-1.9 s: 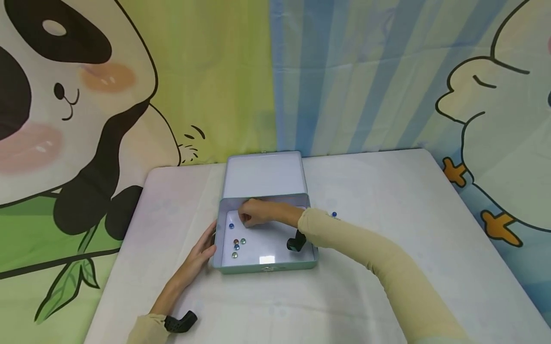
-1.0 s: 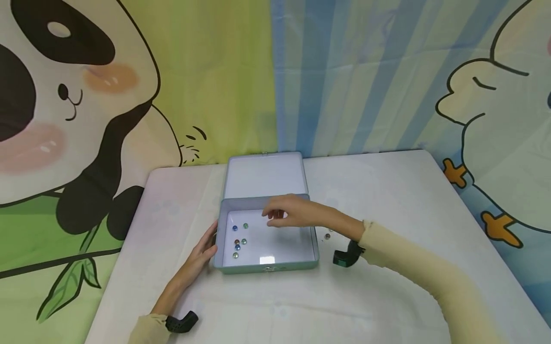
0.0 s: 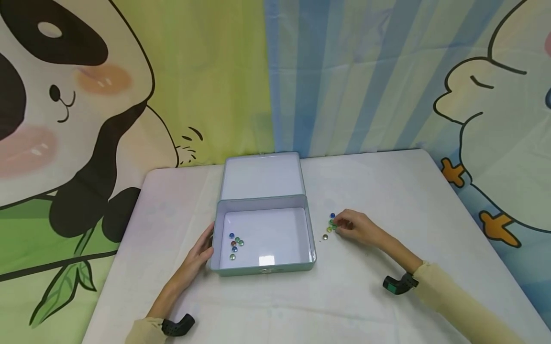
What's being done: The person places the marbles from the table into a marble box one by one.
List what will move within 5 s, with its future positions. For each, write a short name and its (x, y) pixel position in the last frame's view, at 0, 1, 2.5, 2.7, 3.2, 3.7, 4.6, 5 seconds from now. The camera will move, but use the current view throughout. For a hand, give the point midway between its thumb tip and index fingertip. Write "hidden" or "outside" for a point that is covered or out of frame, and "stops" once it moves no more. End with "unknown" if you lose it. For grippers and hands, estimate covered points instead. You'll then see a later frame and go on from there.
green glass marble: (335, 226) (336, 224) (232, 220) (231, 226) (225, 228) (226, 227) (231, 234) (231, 234)
right hand: (334, 229) (336, 224) (231, 222) (228, 225) (223, 229) (222, 226) (316, 220) (329, 232)

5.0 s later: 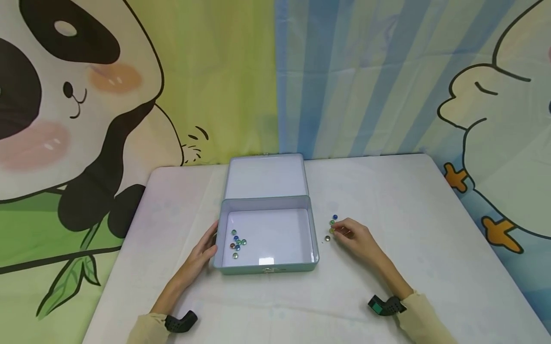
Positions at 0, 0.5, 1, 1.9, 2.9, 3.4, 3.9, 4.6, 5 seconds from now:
yellow glass marble: (331, 230) (331, 230) (331, 229) (311, 206) (243, 221) (242, 224) (242, 227) (243, 239) (243, 239)
right hand: (332, 233) (330, 233) (330, 233) (309, 208) (242, 223) (240, 227) (239, 226) (263, 217) (314, 212)

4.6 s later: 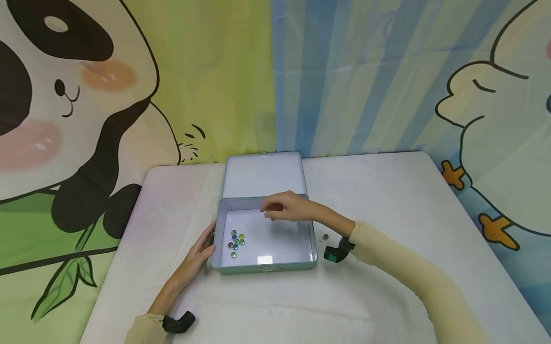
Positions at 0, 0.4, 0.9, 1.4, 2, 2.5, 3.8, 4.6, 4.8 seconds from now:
brownish glass marble: (325, 236) (325, 236) (323, 237) (323, 238) (321, 237) (325, 226) (233, 219) (233, 224) (233, 225)
right hand: (262, 216) (313, 211) (323, 239) (322, 240) (319, 240) (325, 228) (232, 221) (232, 226) (231, 226)

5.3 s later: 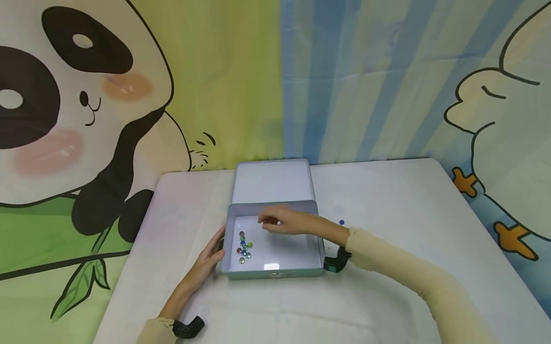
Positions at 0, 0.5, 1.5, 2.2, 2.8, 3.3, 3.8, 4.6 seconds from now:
dark blue glass marble: (342, 222) (342, 222) (341, 221) (340, 213) (318, 210) (273, 214) (253, 227) (252, 228)
right hand: (258, 226) (337, 203) (341, 224) (340, 217) (316, 213) (271, 217) (250, 230) (249, 231)

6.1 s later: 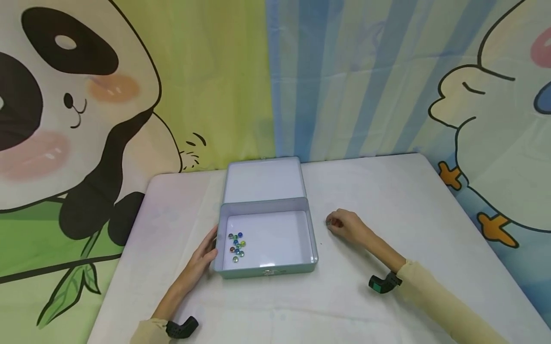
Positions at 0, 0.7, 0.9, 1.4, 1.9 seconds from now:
green glass marble: (328, 223) (326, 221) (321, 208) (277, 209) (250, 220)
right hand: (327, 227) (324, 223) (319, 210) (276, 211) (248, 224)

